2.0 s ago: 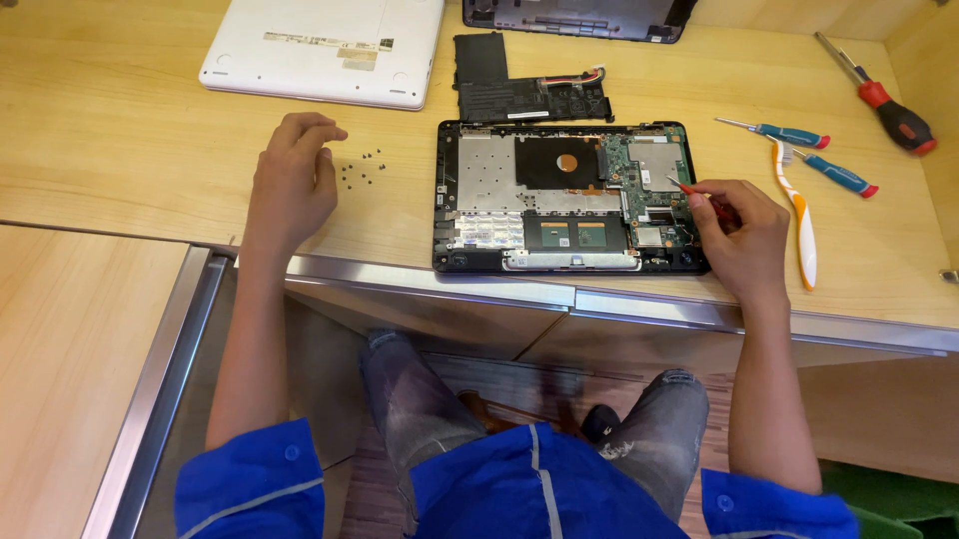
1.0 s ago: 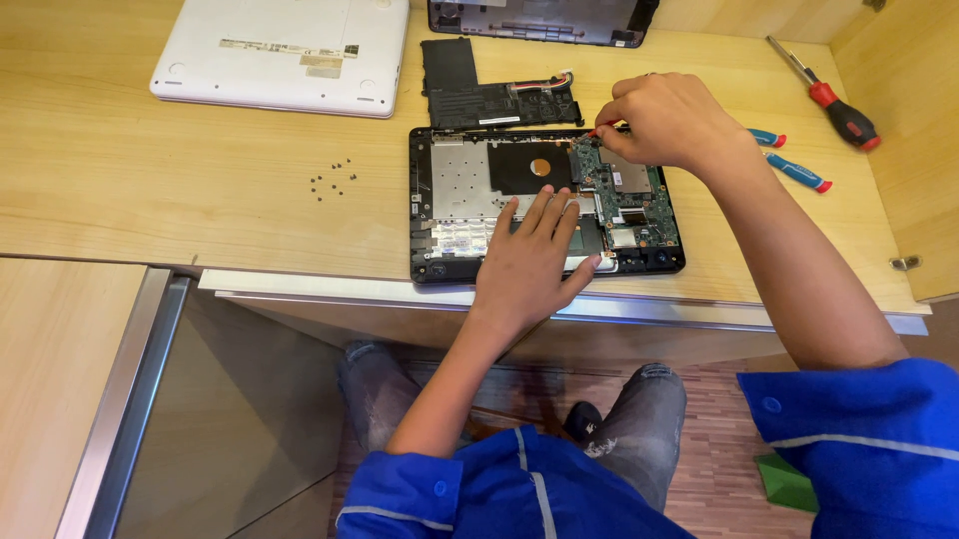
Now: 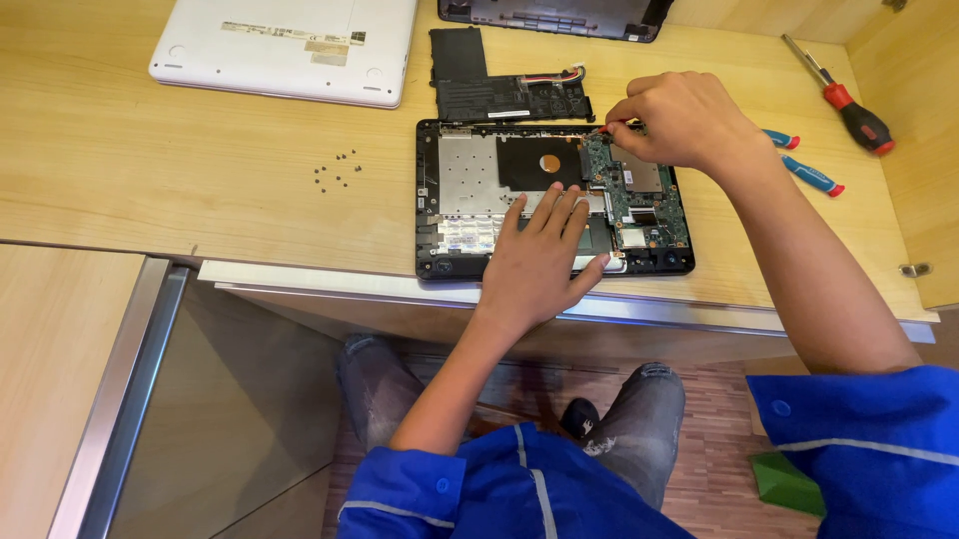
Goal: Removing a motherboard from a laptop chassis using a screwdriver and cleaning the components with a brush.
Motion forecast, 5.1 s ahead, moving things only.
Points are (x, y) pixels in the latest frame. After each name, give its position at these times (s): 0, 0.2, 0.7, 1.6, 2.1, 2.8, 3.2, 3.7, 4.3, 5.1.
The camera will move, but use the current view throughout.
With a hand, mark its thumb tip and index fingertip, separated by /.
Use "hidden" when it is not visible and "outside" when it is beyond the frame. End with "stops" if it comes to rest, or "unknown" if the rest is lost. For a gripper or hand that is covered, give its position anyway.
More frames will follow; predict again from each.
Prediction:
small red screwdriver: (614, 127) (614, 127) hidden hidden hidden hidden hidden (611, 102) (602, 125) hidden
right hand: (617, 124)/(613, 127) (617, 123)/(611, 126) (602, 112)/(626, 121) (615, 113)/(620, 125) (625, 106)/(626, 116) (614, 112)/(587, 93) (618, 107)/(608, 101) (621, 90)/(634, 78) (608, 115)/(622, 103) (624, 112)/(613, 108)

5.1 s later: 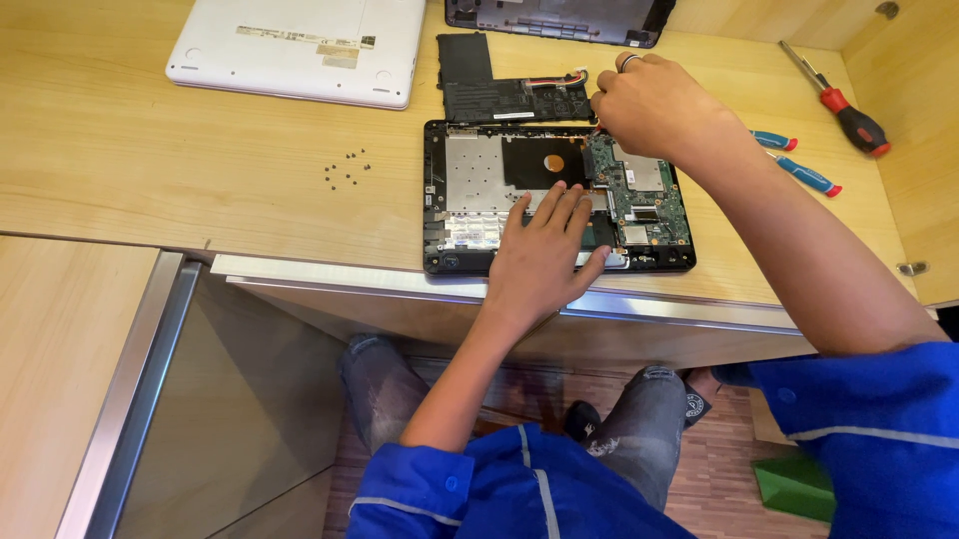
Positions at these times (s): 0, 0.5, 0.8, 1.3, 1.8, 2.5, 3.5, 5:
small red screwdriver: hidden hidden hidden hidden (598, 125) (603, 208) (711, 227) (714, 229)
left hand: (607, 249)/(587, 199) (607, 248)/(587, 199) (607, 248)/(587, 200) (607, 250)/(587, 199) (571, 212)/(570, 177) (502, 207)/(503, 200) (331, 195)/(321, 159) (596, 192)/(605, 143)
right hand: (625, 113)/(615, 110) (620, 121)/(609, 114) (613, 119)/(620, 115) (625, 111)/(600, 115) (601, 130)/(593, 122) (585, 213)/(585, 202) (703, 224)/(709, 218) (698, 232)/(700, 223)

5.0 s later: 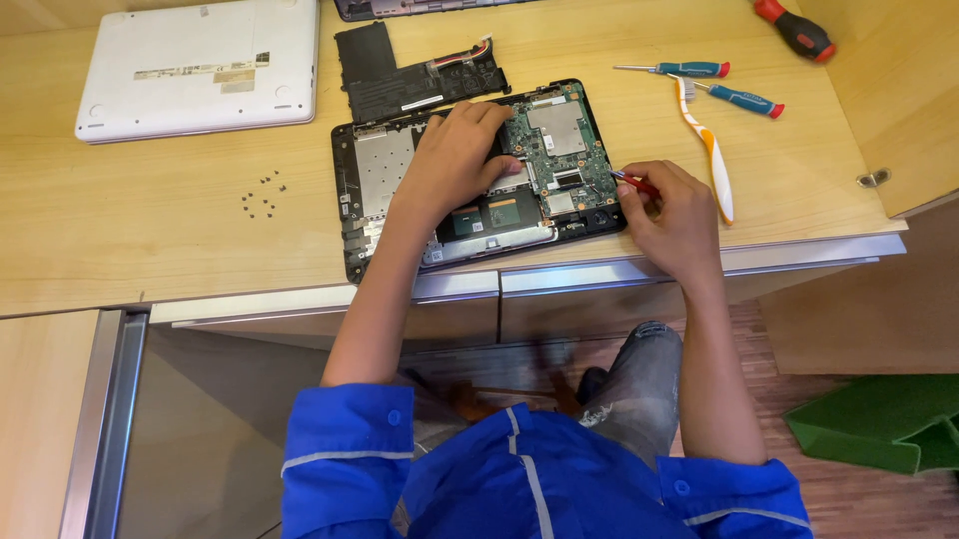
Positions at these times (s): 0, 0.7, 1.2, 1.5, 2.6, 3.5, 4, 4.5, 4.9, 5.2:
small red screwdriver: (638, 183) (617, 181) (618, 188) (613, 186) (618, 187) (624, 182) stops
left hand: (512, 167)/(510, 115) (513, 160)/(511, 128) (512, 161)/(510, 128) (513, 160)/(509, 128) (510, 164)/(511, 130) (518, 171)/(508, 105) (518, 169)/(503, 114) (521, 172)/(516, 101) (525, 143)/(501, 114) (529, 130)/(504, 81)
right hand: (624, 188)/(623, 179) (602, 193)/(603, 189) (607, 202)/(617, 203) (602, 201)/(607, 198) (608, 204)/(610, 205) (616, 193)/(618, 194) stops

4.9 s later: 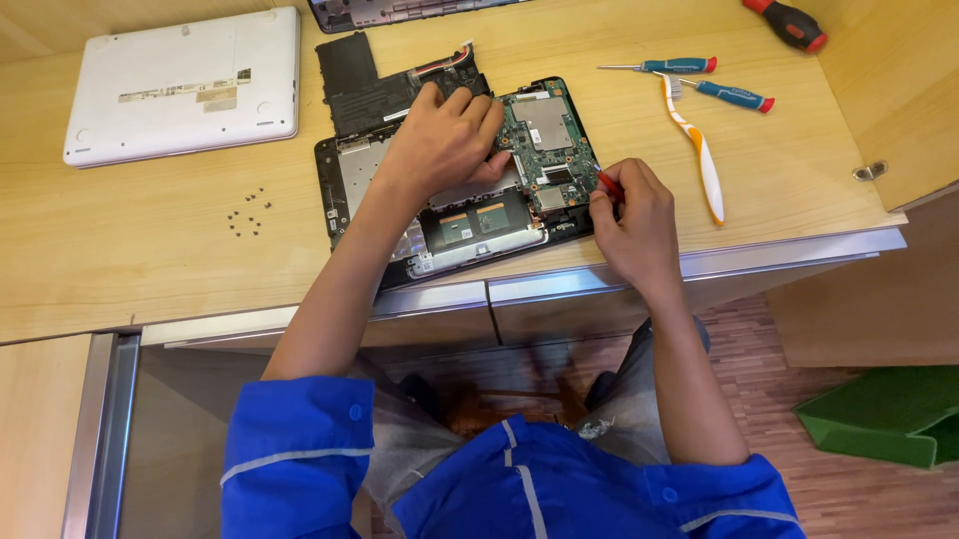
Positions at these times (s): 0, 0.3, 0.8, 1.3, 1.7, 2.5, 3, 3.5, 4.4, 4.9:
small red screwdriver: (608, 183) (608, 182) (613, 176) (623, 147) (608, 124) (581, 95) (583, 95) (581, 101) (601, 104) (599, 122)
green laptop motherboard: (545, 145) (538, 139) (534, 105) (511, 79) (513, 92) (526, 99) (527, 98) (525, 95) (471, 54) (411, 96)
left hand: (507, 149)/(482, 121) (510, 136)/(483, 86) (483, 88)/(476, 71) (453, 79)/(457, 65) (457, 94)/(457, 108) (477, 104)/(484, 102) (474, 104)/(479, 95) (478, 101)/(480, 92) (412, 75)/(419, 80) (413, 83)/(424, 65)
right hand: (601, 194)/(606, 196) (602, 193)/(605, 196) (608, 188)/(612, 191) (637, 176)/(625, 135) (592, 144)/(578, 118) (536, 138)/(554, 103) (537, 141)/(553, 109) (548, 139)/(555, 93) (584, 116)/(584, 116) (618, 134)/(604, 104)

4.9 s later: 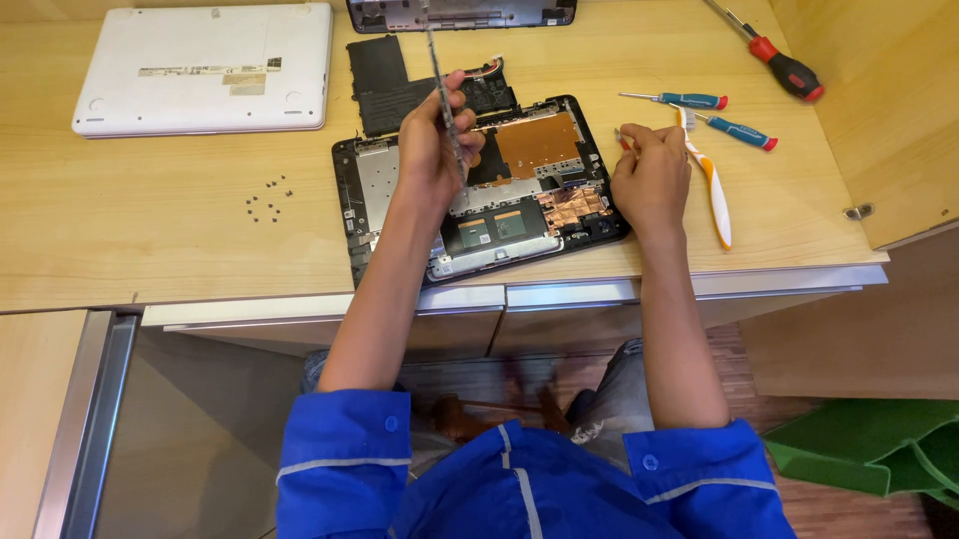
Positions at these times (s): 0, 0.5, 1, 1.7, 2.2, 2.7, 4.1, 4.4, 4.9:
small red screwdriver: (625, 144) (627, 167) stops
green laptop motherboard: (447, 102) (433, 137) (438, 158) (440, 199) (378, 210) (376, 208) (371, 209) stops
orange and white toothbrush: (707, 169) (716, 172) (522, 224) (556, 218) (457, 284) (447, 290) hidden (502, 282) (467, 300)
left hand: (449, 91)/(461, 74) (417, 97)/(491, 80) (435, 87)/(513, 66) (352, 180)/(486, 155) (304, 202)/(393, 157) (299, 202)/(382, 153) (296, 205)/(394, 153) stops
right hand: (636, 158)/(624, 129) (724, 195)/(732, 187) (507, 263)/(530, 264) (523, 257)/(524, 245) (469, 315)/(464, 297) (459, 324)/(455, 308) unknown

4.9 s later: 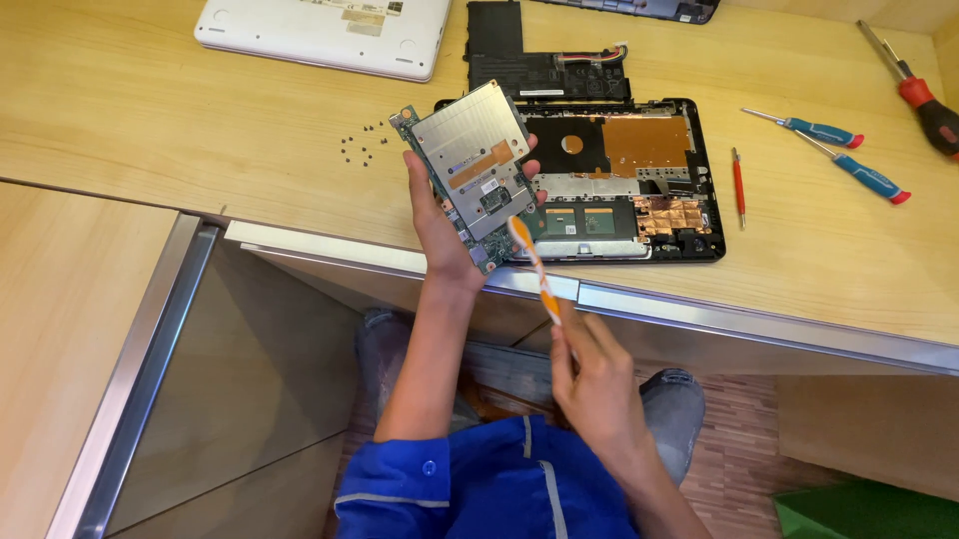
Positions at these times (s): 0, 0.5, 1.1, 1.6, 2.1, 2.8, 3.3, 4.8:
orange and white toothbrush: (544, 287) (582, 283) (530, 282) (492, 273) (536, 237) (483, 228) (488, 177) (474, 201)
left hand: (406, 152)/(505, 123) (396, 151)/(502, 118) (404, 154)/(506, 121) (403, 154)/(498, 122) (401, 158)/(491, 124) (421, 160)/(463, 130) (425, 143)/(511, 123) (402, 168)/(442, 149)
right hand: (556, 334)/(554, 297) (588, 328)/(589, 292) (549, 330)/(546, 291) (520, 317)/(510, 285) (550, 289)/(542, 257) (517, 271)/(507, 235) (510, 239)/(499, 201) (502, 260)/(489, 222)

